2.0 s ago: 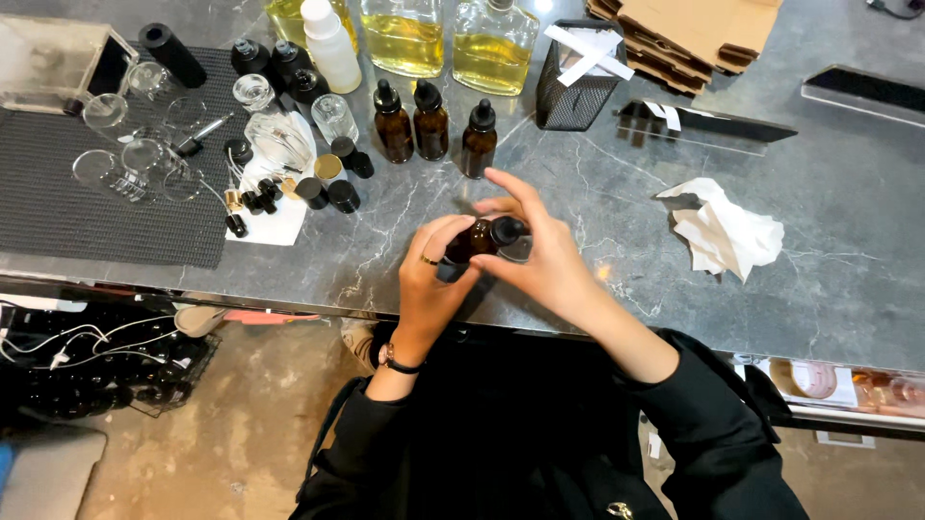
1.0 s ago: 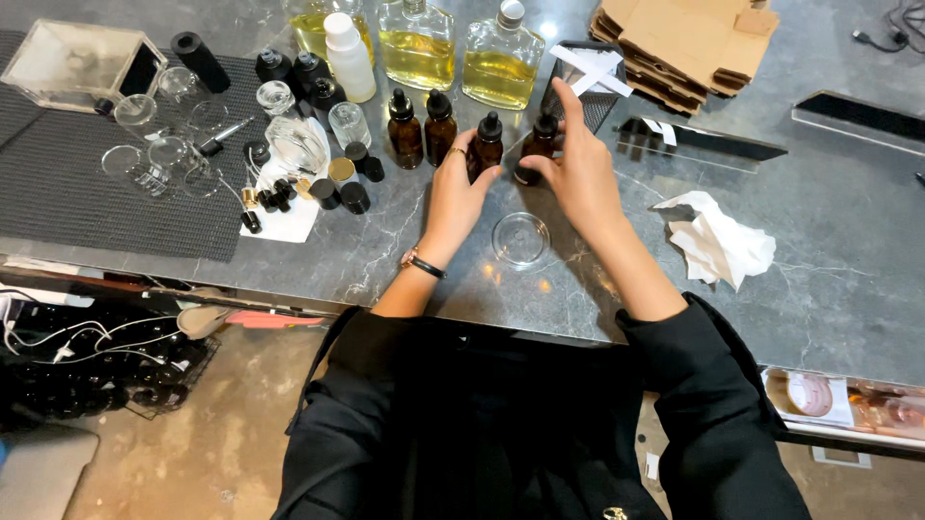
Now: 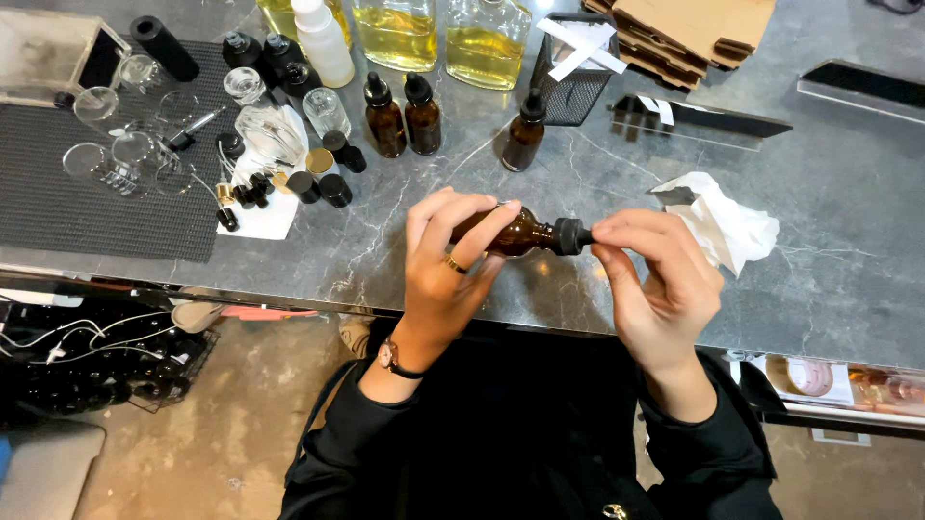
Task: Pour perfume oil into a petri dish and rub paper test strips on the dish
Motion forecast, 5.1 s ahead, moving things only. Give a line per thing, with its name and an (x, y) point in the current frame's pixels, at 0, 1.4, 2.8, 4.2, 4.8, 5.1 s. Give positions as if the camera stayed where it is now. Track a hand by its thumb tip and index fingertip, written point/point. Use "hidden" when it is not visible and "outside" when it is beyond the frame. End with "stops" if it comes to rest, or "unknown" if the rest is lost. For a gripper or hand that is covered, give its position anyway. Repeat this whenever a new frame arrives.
amber glass bottle: (499, 231) (471, 237) (463, 239) (473, 127) stops
black dropper cap with glass pipette: (572, 237) (614, 232) (589, 217) (476, 94) stops
white paper test strip: (578, 53) (578, 53) (578, 53) (581, 45) (569, 225) (562, 240)
left hand: (506, 232)/(514, 207) (479, 251)/(469, 218) (482, 250)/(462, 221) (485, 151)/(455, 115) (524, 277)/(486, 203) (530, 267)/(502, 200)
right hand: (592, 236)/(596, 233) (635, 234)/(644, 223) (613, 217)/(622, 204) (592, 52)/(588, 50) (594, 228)/(578, 223) (583, 247)/(567, 237)

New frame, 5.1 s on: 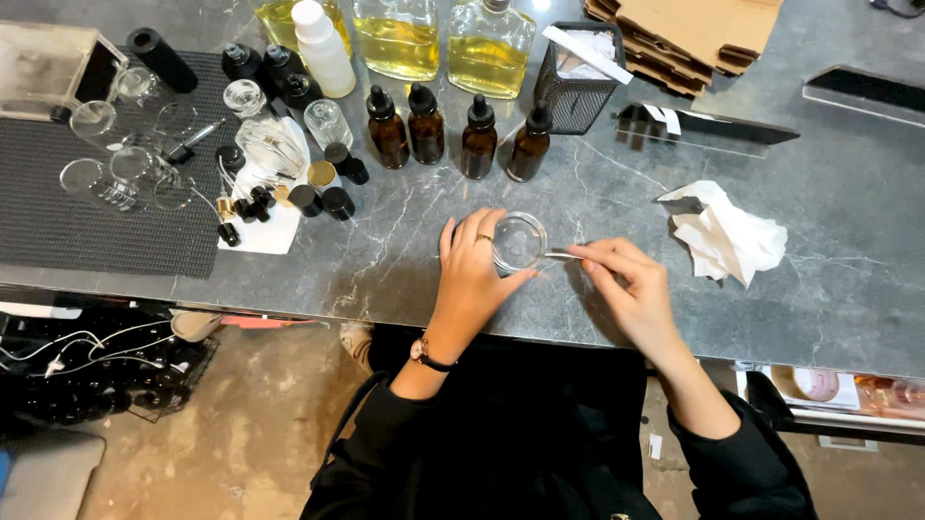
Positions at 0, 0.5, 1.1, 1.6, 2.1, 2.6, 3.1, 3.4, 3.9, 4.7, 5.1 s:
clear glass petri dish: (517, 241) (523, 256) (521, 254) (521, 255) (518, 259) (514, 263) (517, 263) (517, 259) stops
white paper test strip: (565, 256) (556, 245) (556, 269) (557, 263) (550, 254) (540, 256) (540, 249) (548, 265) (546, 254) (534, 279) (524, 253)
left hand: (532, 280)/(504, 213) (536, 298)/(520, 221) stops
right hand: (585, 261)/(570, 251) (583, 257)/(566, 241) (579, 287)/(560, 274) (582, 284)/(562, 272) (578, 282)/(559, 265) (573, 278)/(552, 265) (568, 272)/(552, 259) (569, 284)/(555, 273) (572, 274)/(555, 264) (559, 295)/(543, 288) (565, 264)/(541, 253)

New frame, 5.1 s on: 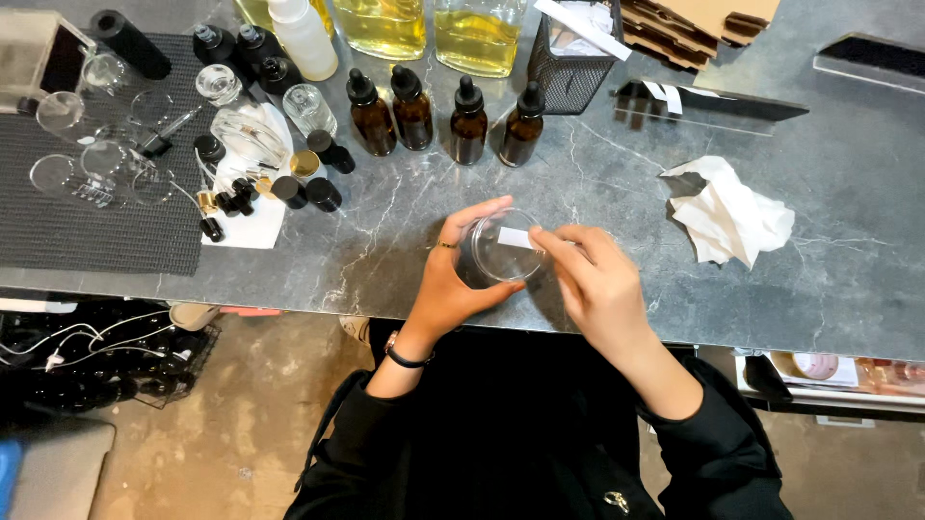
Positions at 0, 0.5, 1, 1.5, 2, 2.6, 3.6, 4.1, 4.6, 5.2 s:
white paper test strip: (519, 238) (519, 232) (525, 239) (527, 234) (528, 232) (583, 258) (772, 84) (757, 91) (749, 100) (724, 121)
right hand: (562, 249)/(536, 239) (561, 255)/(536, 243) (560, 261)/(538, 250) (557, 255)/(543, 249) (554, 252)/(545, 244) (595, 250)/(580, 240) (755, 80)/(760, 77) (737, 89)/(742, 88) (756, 109)/(737, 90) (741, 102)/(729, 105)

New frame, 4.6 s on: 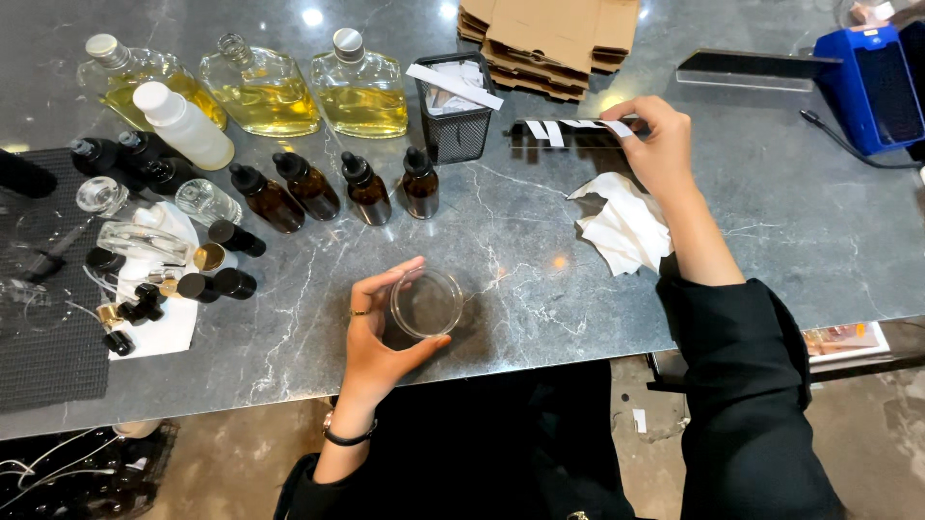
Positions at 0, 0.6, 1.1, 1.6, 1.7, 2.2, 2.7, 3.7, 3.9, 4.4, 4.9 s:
clear glass petri dish: (426, 303) (427, 304) (430, 308) (416, 309) (407, 316) (396, 318) (394, 316) (409, 311) (382, 313) (390, 313) (395, 310)
white paper test strip: (619, 129) (602, 150) stops
crumpled white tissue: (623, 225) (623, 225) (623, 225) (520, 283) (447, 300) (391, 310) (388, 329) (389, 317) (389, 328) (393, 325) (395, 340)
left hand: (448, 339)/(402, 278) (457, 343)/(401, 277) (458, 345)/(407, 280) (443, 351)/(393, 278) (438, 353)/(396, 278) (412, 345)/(379, 280) (417, 345)/(387, 278) (438, 347)/(414, 293) (412, 340)/(374, 268) (414, 344)/(383, 272) (427, 344)/(394, 276)
right hand: (630, 133)/(609, 121) (615, 130)/(605, 134) (649, 180)/(654, 147) (538, 294)/(509, 280) (491, 320)/(457, 302) (425, 369)/(397, 308) (432, 375)/(397, 322) (429, 371)/(397, 317) (436, 375)/(401, 323) (435, 370)/(407, 320) (441, 384)/(409, 337)

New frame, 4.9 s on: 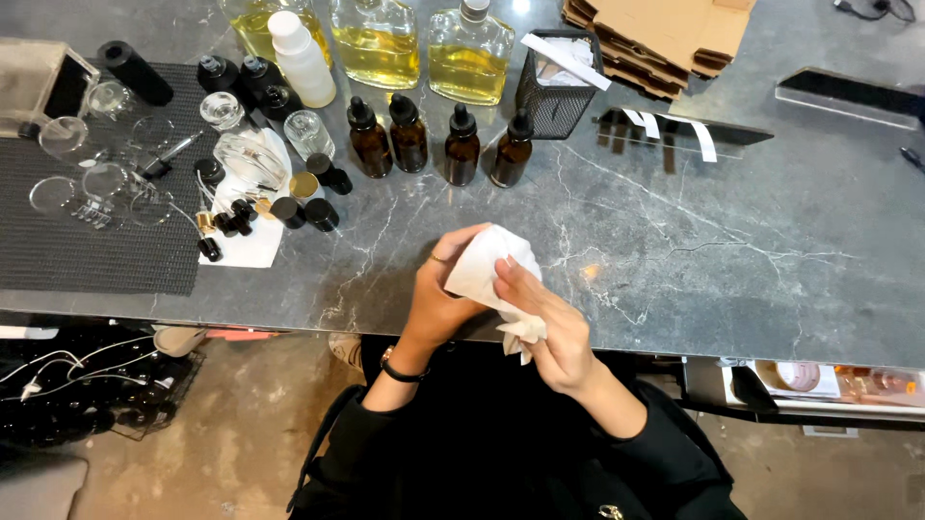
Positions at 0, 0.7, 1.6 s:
clear glass petri dish: (477, 258) (487, 255) (506, 257)
crumpled white tissue: (494, 274) (633, 250) (768, 257)
left hand: (500, 296)/(476, 228) (509, 296)/(465, 216) (526, 285)/(491, 214)
right hand: (525, 327)/(497, 280) (651, 307)/(626, 278) (590, 54)/(581, 48)

